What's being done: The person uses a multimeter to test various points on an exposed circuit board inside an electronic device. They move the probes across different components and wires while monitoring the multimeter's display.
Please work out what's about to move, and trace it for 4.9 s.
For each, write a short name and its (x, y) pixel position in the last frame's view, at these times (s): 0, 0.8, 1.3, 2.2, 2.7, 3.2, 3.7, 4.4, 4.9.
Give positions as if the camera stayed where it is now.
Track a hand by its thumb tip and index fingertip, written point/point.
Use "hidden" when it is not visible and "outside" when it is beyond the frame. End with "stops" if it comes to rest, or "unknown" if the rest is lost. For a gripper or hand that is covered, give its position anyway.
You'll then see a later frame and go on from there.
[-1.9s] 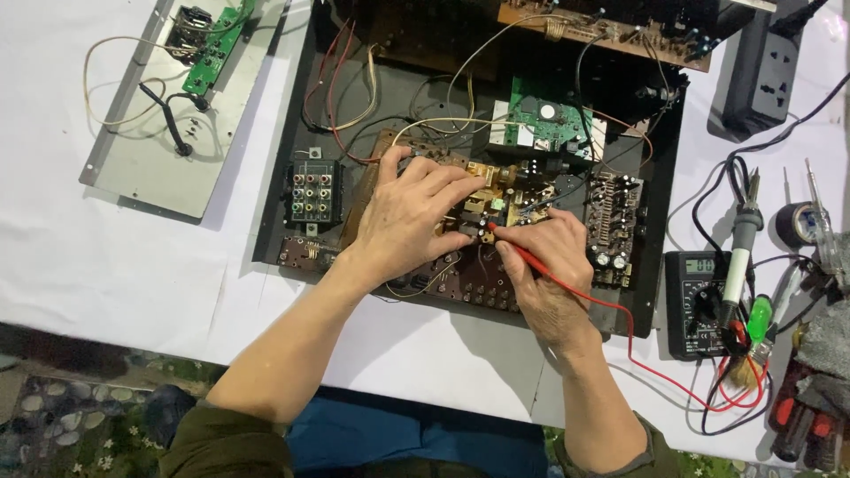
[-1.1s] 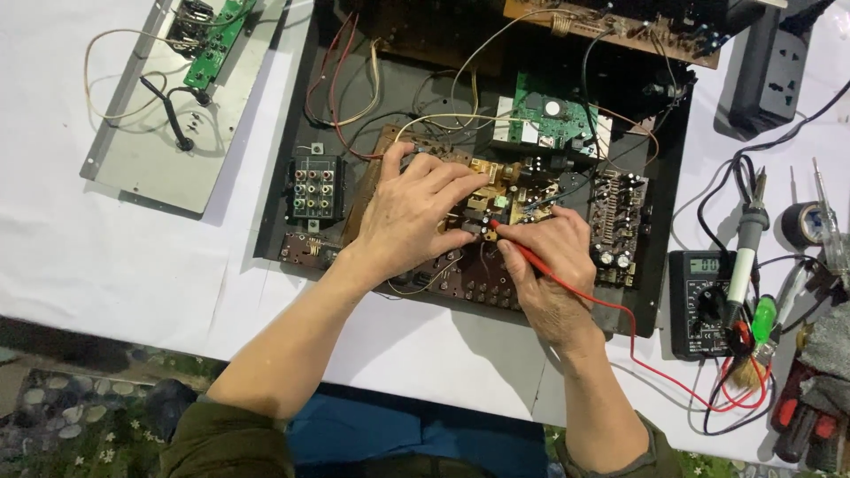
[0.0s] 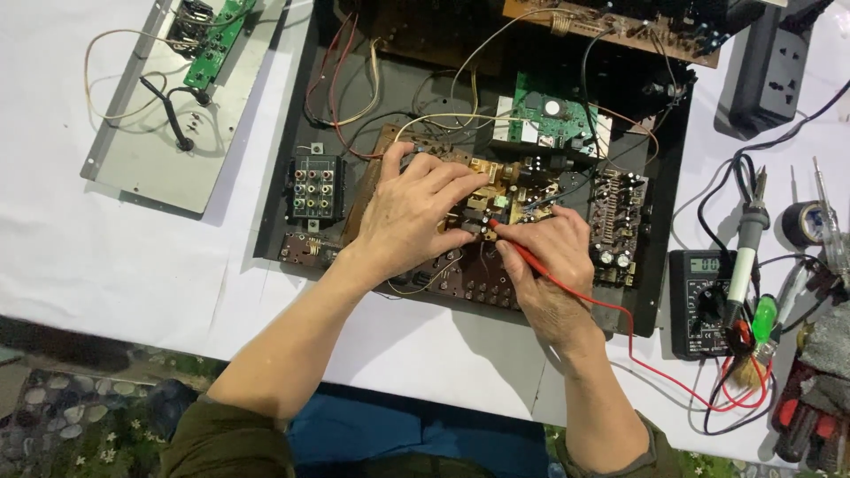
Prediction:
red multimeter probe: (526, 254) (531, 253) (531, 254) (528, 257) (537, 253) (527, 262) (514, 269) (495, 274) (474, 277)
left hand: (467, 240)/(480, 182) (467, 240)/(480, 181) (469, 239)/(479, 181) (469, 239)/(480, 181) (471, 240)/(480, 179) (485, 232)/(478, 175) (469, 200)/(468, 179) (435, 251)/(435, 193) (436, 240)/(436, 200)
right hand: (496, 240)/(494, 227) (503, 238)/(499, 225) (507, 241)/(499, 231) (503, 244)/(495, 237) (522, 241)/(510, 234) (512, 251)/(508, 244) (496, 256)/(492, 246) (478, 266)/(474, 253) (457, 268)/(453, 256)

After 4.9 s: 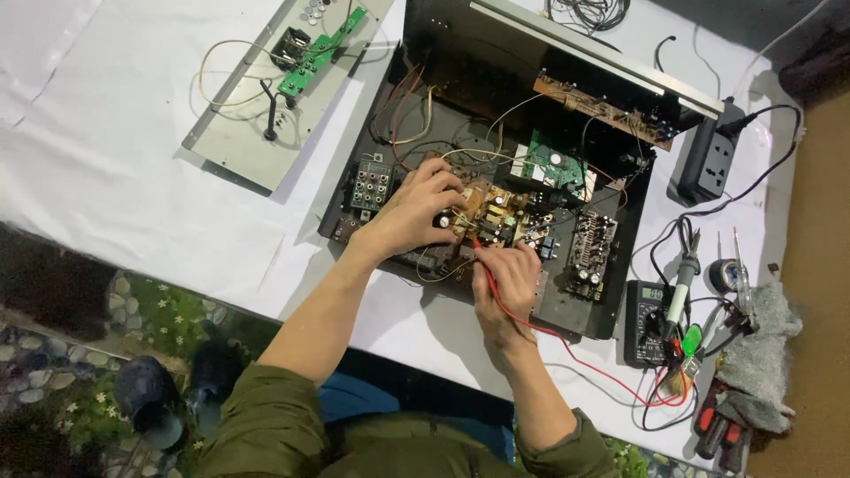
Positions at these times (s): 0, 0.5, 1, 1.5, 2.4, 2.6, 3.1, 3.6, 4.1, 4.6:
red multimeter probe: (487, 270) (481, 266) (477, 263) (480, 263) (487, 267) (487, 267) (486, 264) (479, 256) stops
left hand: (455, 243)/(461, 210) (466, 208)/(458, 208) (465, 204)/(460, 204) (427, 171)/(430, 166) (422, 269)/(416, 246) (424, 268)/(415, 245) (425, 267)/(415, 243) (456, 202)/(448, 189) (461, 210)/(455, 197) (458, 233)/(454, 207)

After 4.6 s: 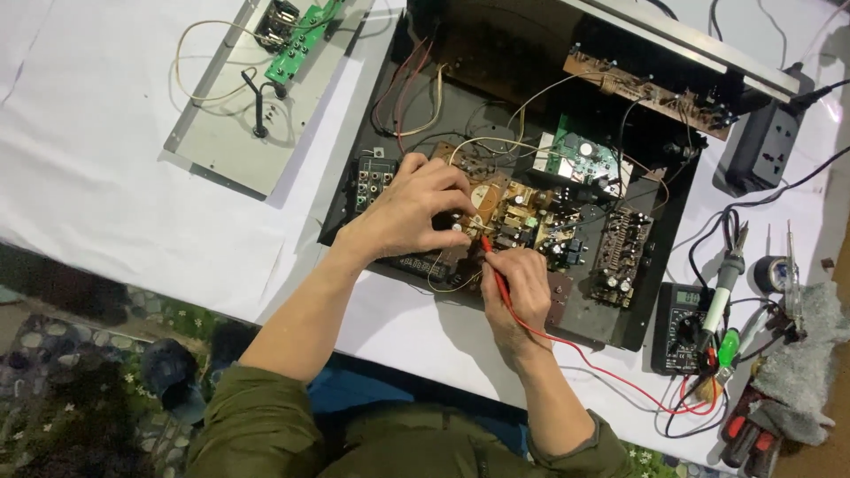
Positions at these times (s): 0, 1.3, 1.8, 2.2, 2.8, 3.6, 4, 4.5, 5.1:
left hand: (472, 245)/(468, 216) (480, 213)/(468, 211) (463, 241)/(463, 216) stops

